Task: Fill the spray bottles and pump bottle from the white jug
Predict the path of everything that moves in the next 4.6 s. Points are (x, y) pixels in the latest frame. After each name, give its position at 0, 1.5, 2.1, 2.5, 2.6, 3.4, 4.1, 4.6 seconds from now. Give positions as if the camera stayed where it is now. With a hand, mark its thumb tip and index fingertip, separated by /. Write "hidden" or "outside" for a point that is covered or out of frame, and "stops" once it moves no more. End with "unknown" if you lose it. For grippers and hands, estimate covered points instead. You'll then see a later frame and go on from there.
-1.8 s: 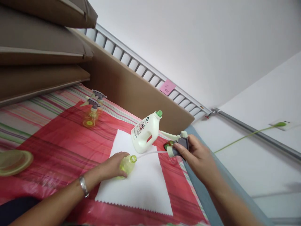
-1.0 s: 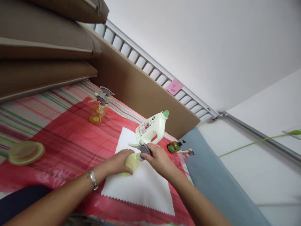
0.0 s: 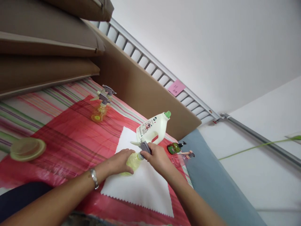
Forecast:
grey trigger spray head with tube: (144, 148) (147, 151) (147, 150) (148, 151) (148, 151) (148, 152) (147, 151) (143, 147)
left hand: (132, 174)/(136, 153) (134, 173)/(137, 154) (134, 173)/(136, 153) (134, 174)/(137, 154) (134, 174)/(137, 154) (143, 161)/(146, 153) (145, 160)/(145, 154) (145, 159)/(141, 152)
right hand: (142, 151)/(147, 154) (142, 156)/(143, 154) (142, 155)/(142, 151) (141, 156)/(142, 152) (141, 156)/(142, 153) (139, 154)/(143, 151) (148, 144)/(148, 144) (146, 148)/(148, 152)

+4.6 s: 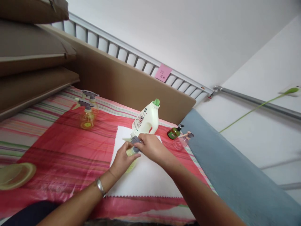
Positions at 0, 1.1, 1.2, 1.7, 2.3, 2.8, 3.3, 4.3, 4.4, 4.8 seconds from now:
yellow spray bottle body: (131, 163) (130, 162) (129, 163) (128, 164) (128, 164) (128, 163) (127, 163) stops

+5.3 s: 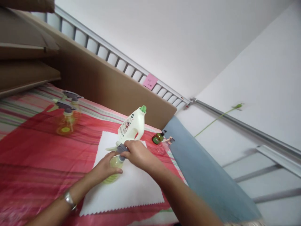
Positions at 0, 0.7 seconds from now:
yellow spray bottle body: (113, 171) (170, 160)
grey trigger spray head with tube: (120, 149) (178, 149)
left hand: (121, 168)/(122, 154) (116, 160)/(118, 151)
right hand: (123, 154)/(126, 153) (179, 149)/(181, 151)

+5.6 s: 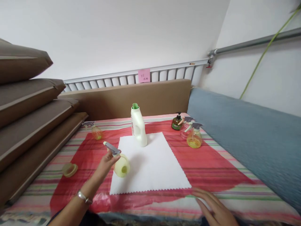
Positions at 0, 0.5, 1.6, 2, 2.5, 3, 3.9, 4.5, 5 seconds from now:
yellow spray bottle body: (122, 166) (146, 175) (145, 176) (146, 176) (145, 175) (146, 173) (145, 170) (133, 167) (134, 166)
grey trigger spray head with tube: (112, 149) (135, 157) (138, 161) (139, 161) (133, 162) (136, 157) (111, 156) (113, 158) (113, 158)
left hand: (120, 156)/(120, 152) (146, 165)/(145, 157) (148, 165)/(147, 161) (148, 164)/(147, 159) (148, 166)/(144, 157) (147, 163)/(145, 156) (120, 158)/(119, 161) (129, 166)/(125, 157) (136, 169)/(132, 159)
right hand: (199, 201)/(193, 193) (142, 187)/(143, 157) (143, 183)/(144, 163) (144, 182)/(144, 162) (142, 188)/(143, 161) (142, 186)/(145, 160) (143, 179)/(146, 157) (130, 174)/(135, 156) (143, 134)/(146, 129)

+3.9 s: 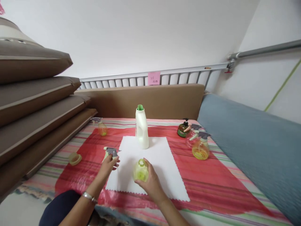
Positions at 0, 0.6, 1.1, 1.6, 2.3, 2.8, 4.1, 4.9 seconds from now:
yellow spray bottle body: (141, 171) (130, 166) (131, 166) (132, 167) stops
white jug with green spout: (142, 128) (142, 128) (142, 128) (142, 130) (178, 192) (177, 181) (174, 167) (174, 166)
left hand: (119, 156)/(118, 158) (127, 165)/(124, 155) (133, 169)/(131, 159) (134, 172)/(131, 158) (135, 172)/(132, 159) stops
right hand: (138, 181)/(145, 160) (127, 173)/(135, 156) (145, 136)/(149, 131) (140, 125)/(143, 127) (163, 171)/(169, 169) (162, 167)/(168, 162) (154, 162)/(161, 155) (153, 162)/(160, 155)

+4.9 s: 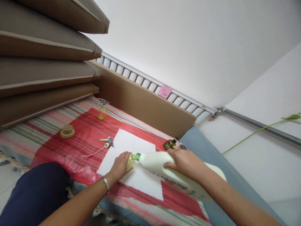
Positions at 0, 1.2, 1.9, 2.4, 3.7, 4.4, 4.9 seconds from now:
white jug with green spout: (178, 173) (177, 171) (177, 170) (177, 169) (177, 166) (176, 164) (168, 181)
right hand: (166, 165)/(172, 161) (166, 163)/(171, 159) (166, 162)/(171, 158) (166, 162)/(170, 157) (165, 160)/(168, 155) (164, 159)/(167, 153) (168, 168)/(170, 168)

